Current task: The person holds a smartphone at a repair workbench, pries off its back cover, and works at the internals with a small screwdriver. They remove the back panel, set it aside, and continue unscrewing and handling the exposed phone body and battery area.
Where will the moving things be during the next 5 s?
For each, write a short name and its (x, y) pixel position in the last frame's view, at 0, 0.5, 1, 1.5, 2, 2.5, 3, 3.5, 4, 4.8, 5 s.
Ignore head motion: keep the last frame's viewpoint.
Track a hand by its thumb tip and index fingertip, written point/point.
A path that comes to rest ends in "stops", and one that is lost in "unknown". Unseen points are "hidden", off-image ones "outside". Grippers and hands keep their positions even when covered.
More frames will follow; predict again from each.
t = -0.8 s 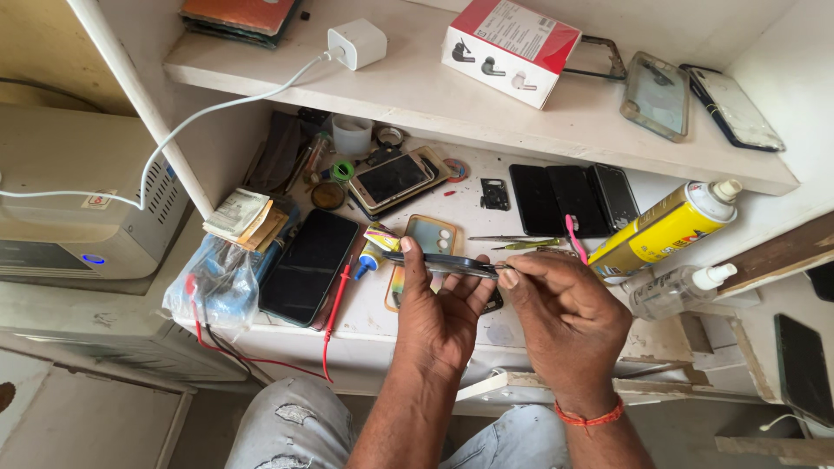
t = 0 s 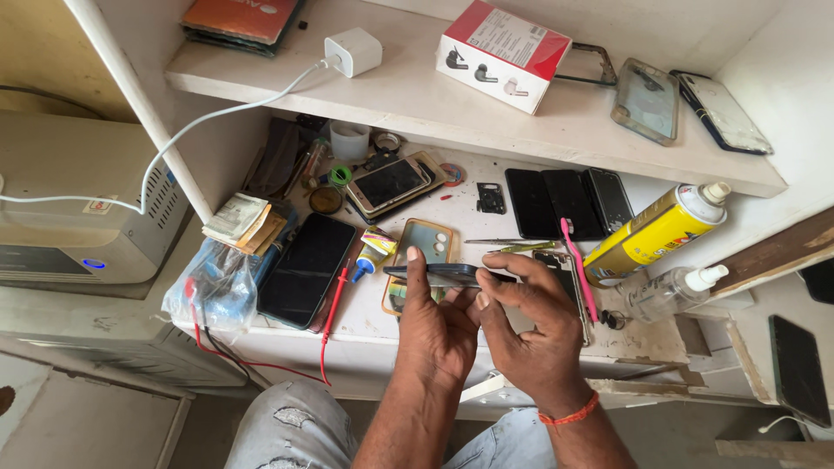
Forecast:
phone display panel with orange flex cable: (450, 274) (452, 272) (453, 267) (506, 263) (470, 270) (449, 286) (427, 283) (425, 289) (429, 296) (430, 306) (430, 308)
translucent amber-edged phone case: (421, 263) (421, 263) (421, 263) (421, 268) (395, 292) (433, 289) (425, 284) (425, 289) (429, 296) (430, 302) (430, 304)
left hand: (410, 253)/(445, 255) (401, 254)/(448, 262) (434, 239)/(424, 240) (401, 280)/(372, 276) (374, 265)/(384, 268) (365, 256)/(394, 257) (370, 255)/(393, 258) (355, 251)/(394, 262) (360, 261)/(392, 266) (392, 279)/(397, 282) (392, 281)/(398, 283)
right hand: (481, 294)/(480, 275) (490, 288)/(491, 256) (496, 302)/(503, 268) (557, 263)/(553, 259) (533, 254)/(531, 253) (501, 263)/(503, 259) (486, 270)/(483, 260) (480, 298)/(470, 292) (492, 266)/(471, 272) (487, 272)/(478, 273) (489, 274)/(480, 275)

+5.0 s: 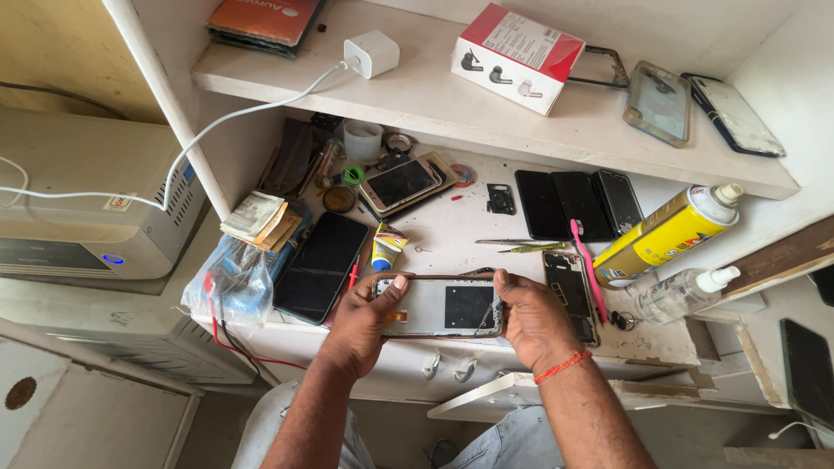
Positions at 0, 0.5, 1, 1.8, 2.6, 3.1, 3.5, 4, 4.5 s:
phone display panel with orange flex cable: (439, 307) (439, 305) (440, 313) (440, 293) (459, 274) (455, 271) (444, 264) (456, 250) (645, 183)
translucent amber-edged phone case: (439, 304) (439, 303) (440, 311) (440, 292) (459, 272) (455, 271) (444, 264) (456, 250) (645, 183)
left hand: (402, 280)/(408, 282) (401, 279)/(410, 279) (404, 283)/(415, 282) (391, 269)/(411, 270) (417, 291)/(413, 268) (421, 291)/(415, 267) (405, 276)/(408, 272) (434, 303)/(429, 287) (455, 319)/(425, 303)
right hand: (498, 274)/(489, 275) (503, 271)/(486, 272) (499, 287)/(487, 278) (486, 305)/(481, 302) (491, 295)/(492, 289) (495, 289)/(493, 286) (486, 275)/(486, 275) (454, 293)/(448, 294) (648, 250)/(644, 239)

